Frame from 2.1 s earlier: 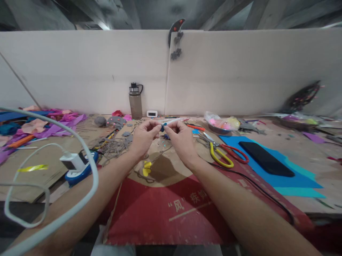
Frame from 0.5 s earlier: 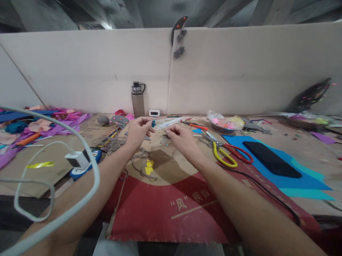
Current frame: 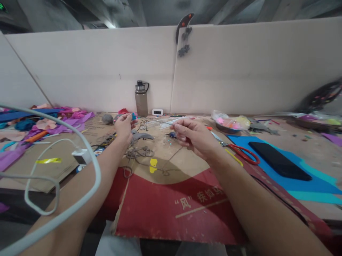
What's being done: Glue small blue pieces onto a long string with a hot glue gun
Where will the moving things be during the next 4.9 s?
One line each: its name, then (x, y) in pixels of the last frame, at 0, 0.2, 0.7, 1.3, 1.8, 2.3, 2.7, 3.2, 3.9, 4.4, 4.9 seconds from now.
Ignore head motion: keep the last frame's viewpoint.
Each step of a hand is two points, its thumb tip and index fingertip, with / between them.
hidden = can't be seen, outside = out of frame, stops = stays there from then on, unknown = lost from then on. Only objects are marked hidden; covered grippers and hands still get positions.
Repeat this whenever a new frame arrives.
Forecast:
blue hot glue gun: (173, 135) (173, 135) (184, 139) (185, 120) (179, 118) (176, 120) (175, 122) (175, 122) (175, 122) (181, 118) (182, 138)
small teal-blue piece: (134, 117) (133, 117) (146, 116) (154, 119) (150, 118) (153, 120) (153, 120) (153, 121) (153, 121) (154, 120) (160, 120)
long grey string: (141, 151) (140, 151) (134, 165) (133, 168) (133, 170) stops
left hand: (133, 114)/(131, 115) (132, 114)/(130, 115) (146, 114)/(144, 115) (154, 117)/(152, 118) (150, 115)/(148, 117) (151, 116)/(151, 119) (152, 117)/(152, 118) (153, 117)/(152, 119) (153, 117)/(152, 119) (154, 117)/(152, 119) (158, 120)/(158, 120)
right hand: (175, 125)/(174, 129) (184, 133)/(180, 136) (184, 135)/(191, 140) (186, 131)/(187, 129) (175, 128)/(173, 127) (173, 131)/(172, 123) (172, 131)/(171, 123) (172, 131)/(171, 122) (172, 131)/(171, 123) (177, 129)/(177, 126) (181, 130)/(188, 133)

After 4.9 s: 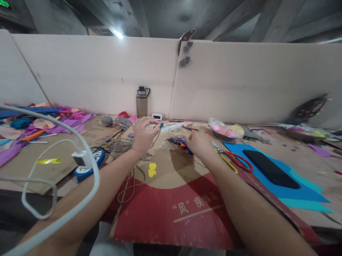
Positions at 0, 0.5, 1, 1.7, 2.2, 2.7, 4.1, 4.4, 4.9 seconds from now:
small teal-blue piece: (161, 125) (167, 129) (167, 131) (170, 135) (171, 135) (170, 135) stops
long grey string: (134, 175) (141, 175) (144, 179) (150, 184) stops
left hand: (160, 125)/(160, 125) (166, 127)/(165, 128) (168, 128)/(165, 130) (171, 133)/(169, 134) (172, 134)/(170, 134) (172, 134)/(171, 135) (172, 137)/(173, 137) (168, 138)/(170, 137) (169, 138)/(169, 138)
right hand: (181, 136)/(188, 139) (168, 133)/(171, 130) (171, 133)/(171, 134) (174, 131)/(173, 132) (174, 133)/(173, 134) (174, 132)/(173, 134) (174, 135)/(173, 136) (172, 136)/(171, 137) (172, 136)/(170, 137)

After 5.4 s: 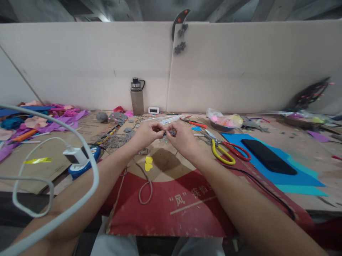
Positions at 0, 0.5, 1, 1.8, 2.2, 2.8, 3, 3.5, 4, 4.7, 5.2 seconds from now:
blue hot glue gun: hidden hidden hidden (180, 137) (181, 124) (183, 112) (175, 112) (170, 115) stops
small teal-blue piece: (165, 132) (165, 133) (163, 127) (121, 107) (140, 109) (147, 115) stops
long grey string: (146, 178) (146, 178) (146, 178) (136, 152) (141, 152) stops
left hand: (164, 133)/(165, 133) (166, 133)/(166, 133) (163, 126)/(162, 126) (119, 106)/(117, 107) (138, 107)/(135, 108) (145, 111)/(143, 113) stops
right hand: (168, 131)/(166, 131) (168, 131)/(166, 131) (167, 128)/(167, 132) (151, 162)/(143, 167) unknown

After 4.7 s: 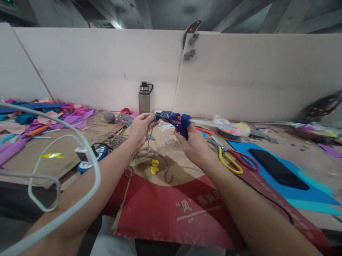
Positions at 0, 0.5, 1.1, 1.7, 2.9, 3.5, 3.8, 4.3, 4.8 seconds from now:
small teal-blue piece: (157, 117) (157, 118) (157, 117) (156, 117) (162, 120) (171, 126) (172, 127) stops
long grey string: (150, 154) (150, 154) (150, 153) (150, 153) (150, 153) (160, 161) stops
left hand: (156, 115)/(154, 117) (156, 115)/(153, 117) (155, 114)/(153, 117) (155, 114)/(152, 116) (160, 120)/(160, 119) (169, 127)/(168, 126) (174, 127)/(173, 124) (175, 127)/(174, 127) (175, 125)/(173, 127)

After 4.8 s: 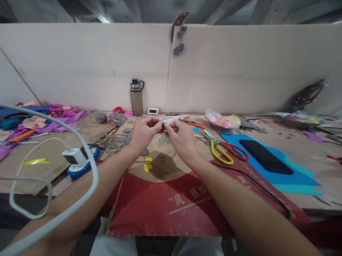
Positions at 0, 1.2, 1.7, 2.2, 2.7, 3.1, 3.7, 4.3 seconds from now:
small teal-blue piece: (163, 126) (163, 127) (166, 127) (166, 129) (163, 127) (164, 127) (132, 113) (148, 116)
long grey string: (154, 159) (155, 159) (155, 159) (154, 159) (154, 159) (154, 158) (141, 153) (145, 152)
left hand: (165, 122)/(163, 124) (164, 123)/(162, 124) (163, 121)/(166, 124) (166, 124)/(167, 125) (165, 122)/(164, 125) (166, 123)/(164, 124) (131, 110)/(130, 112) (147, 113)/(146, 114)
right hand: (166, 124)/(166, 131) (166, 123)/(169, 126) (169, 123)/(168, 125) (167, 125)/(167, 127) (166, 126)/(166, 126) (167, 126)/(167, 126) (163, 132)/(158, 137) unknown

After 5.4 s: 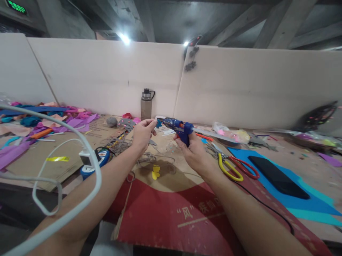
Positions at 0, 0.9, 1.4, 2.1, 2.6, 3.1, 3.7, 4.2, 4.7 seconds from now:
blue hot glue gun: (181, 129) (178, 130) (179, 130) (183, 129) (180, 129) (188, 132) hidden hidden hidden
small teal-blue piece: (159, 124) (159, 125) (159, 125) (160, 125) (160, 126) (161, 127) (169, 132) (172, 133) (174, 135)
long grey string: (151, 161) (151, 160) (152, 160) (152, 160) (152, 160) (151, 159) (159, 157) (165, 159) (165, 159)
left hand: (158, 120)/(157, 122) (159, 121)/(158, 123) (159, 121)/(158, 122) (160, 121)/(158, 123) (160, 121)/(158, 123) (161, 123)/(160, 124) (168, 129)/(169, 128) (173, 130)/(169, 132) (176, 133)/(173, 135)
right hand: (177, 138)/(176, 133) (176, 139)/(175, 132) (176, 139)/(175, 131) (178, 138)/(177, 132) (177, 139)/(175, 130) (185, 137)/(185, 139) (170, 136)/(177, 132) (175, 135)/(175, 136) (178, 133)/(177, 134)

